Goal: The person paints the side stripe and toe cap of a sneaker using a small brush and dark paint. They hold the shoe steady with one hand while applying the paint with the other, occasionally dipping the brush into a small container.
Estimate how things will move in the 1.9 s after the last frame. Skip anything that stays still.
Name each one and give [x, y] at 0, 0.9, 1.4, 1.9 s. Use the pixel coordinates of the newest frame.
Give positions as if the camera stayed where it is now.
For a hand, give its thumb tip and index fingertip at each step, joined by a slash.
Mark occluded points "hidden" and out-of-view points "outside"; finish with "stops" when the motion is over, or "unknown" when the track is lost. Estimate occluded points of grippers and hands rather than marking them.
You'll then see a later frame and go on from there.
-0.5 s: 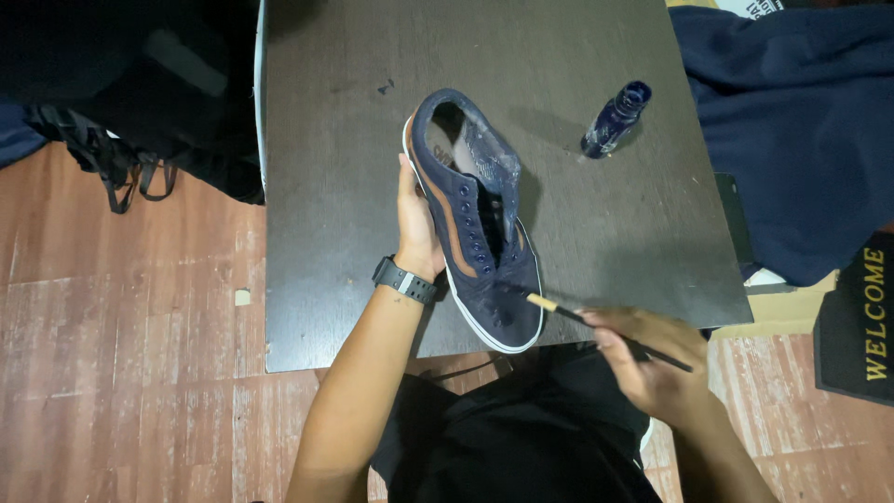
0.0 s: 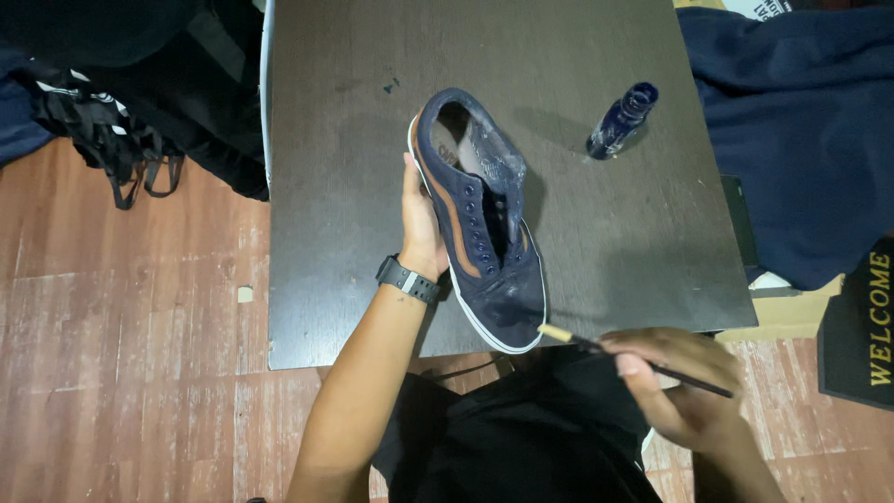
small black paintbrush: [626, 358] [629, 329] [640, 334] [619, 328]
right hand: [625, 359]/[612, 352] [638, 326]/[626, 327] [640, 335]/[630, 345] [620, 328]/[605, 321]

